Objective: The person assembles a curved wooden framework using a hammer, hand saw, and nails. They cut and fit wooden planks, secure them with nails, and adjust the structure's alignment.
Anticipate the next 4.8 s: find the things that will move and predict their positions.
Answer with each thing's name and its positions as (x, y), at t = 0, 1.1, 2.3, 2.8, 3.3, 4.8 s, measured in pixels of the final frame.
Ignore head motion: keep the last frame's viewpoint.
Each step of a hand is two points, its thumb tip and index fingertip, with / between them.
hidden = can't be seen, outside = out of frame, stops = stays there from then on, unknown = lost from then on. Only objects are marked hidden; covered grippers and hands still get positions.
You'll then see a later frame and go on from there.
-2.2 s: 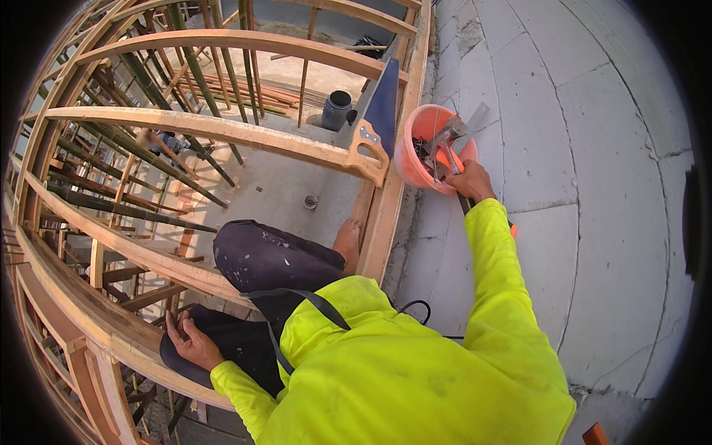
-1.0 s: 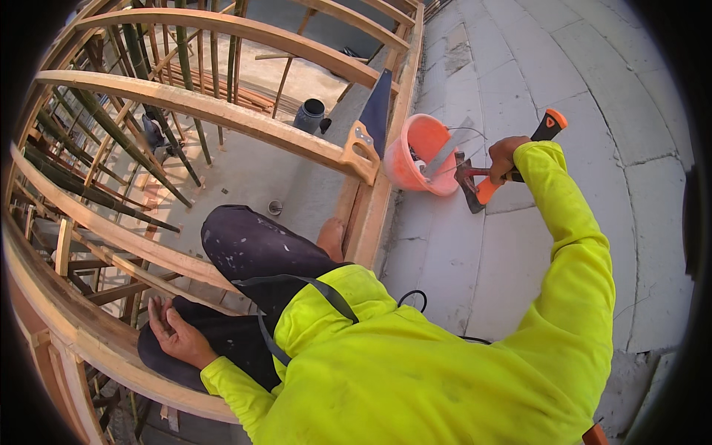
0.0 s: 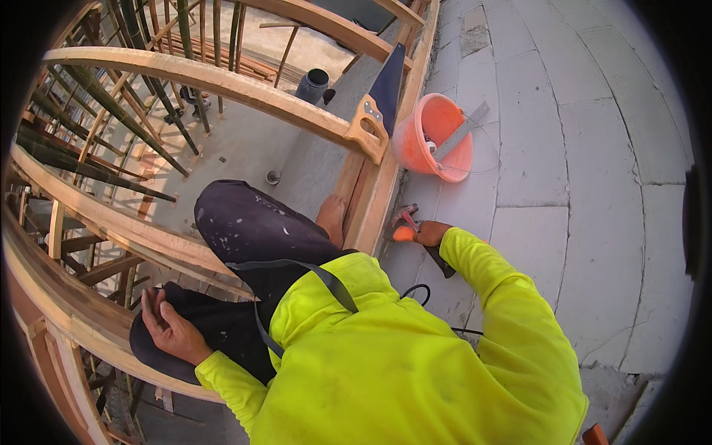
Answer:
claw hammer with orange and black handle: (423, 237) (385, 231) (385, 231) (385, 231) hidden hidden
left hand: (160, 304)/(144, 290) (157, 306)/(143, 295) (164, 325)/(147, 313) (193, 389)/(186, 401) (230, 375)/(221, 398) (207, 385)/(203, 409)
right hand: (413, 239)/(423, 236) (488, 167)/(494, 165) (397, 143)/(408, 122) (303, 135)/(305, 106) (296, 124)/(304, 105) (284, 115)/(300, 112)

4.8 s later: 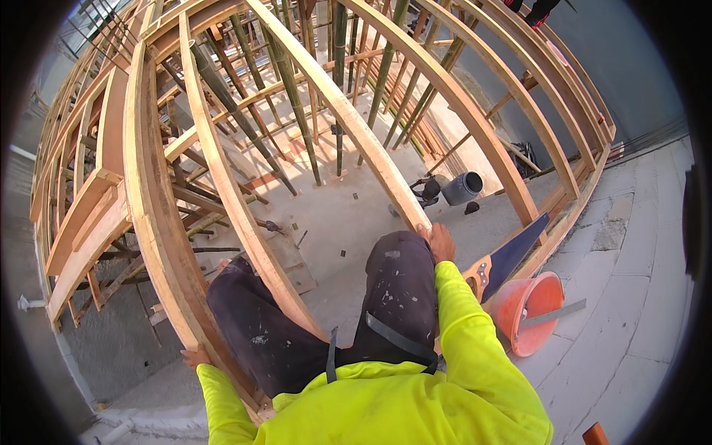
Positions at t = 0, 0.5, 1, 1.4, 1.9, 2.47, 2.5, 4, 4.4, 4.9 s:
left hand: (199, 343)/(179, 350) (248, 210)/(219, 206) (265, 213)/(226, 210) stops
right hand: (416, 227)/(430, 231) (421, 228)/(430, 232) (422, 230)/(431, 231) (422, 230)/(429, 231) (426, 174)/(436, 164) (422, 167)/(430, 148) (422, 167)/(430, 148) (413, 172)/(420, 154) (410, 177)/(415, 160) (409, 176)/(415, 159)

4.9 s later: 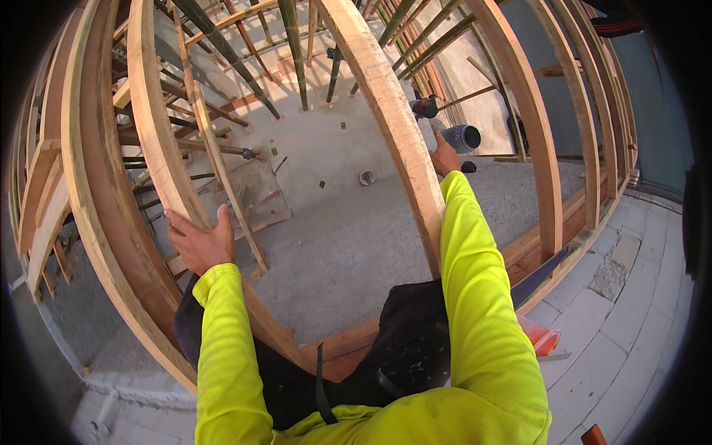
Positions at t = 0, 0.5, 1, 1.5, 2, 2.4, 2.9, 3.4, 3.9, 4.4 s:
right hand: (428, 152)/(439, 129) (441, 146)/(452, 121) (447, 145)/(457, 122) (453, 146)/(461, 128) (455, 147)/(464, 128) (453, 149)/(462, 132) (451, 152)/(461, 134) (444, 156)/(454, 138) stops

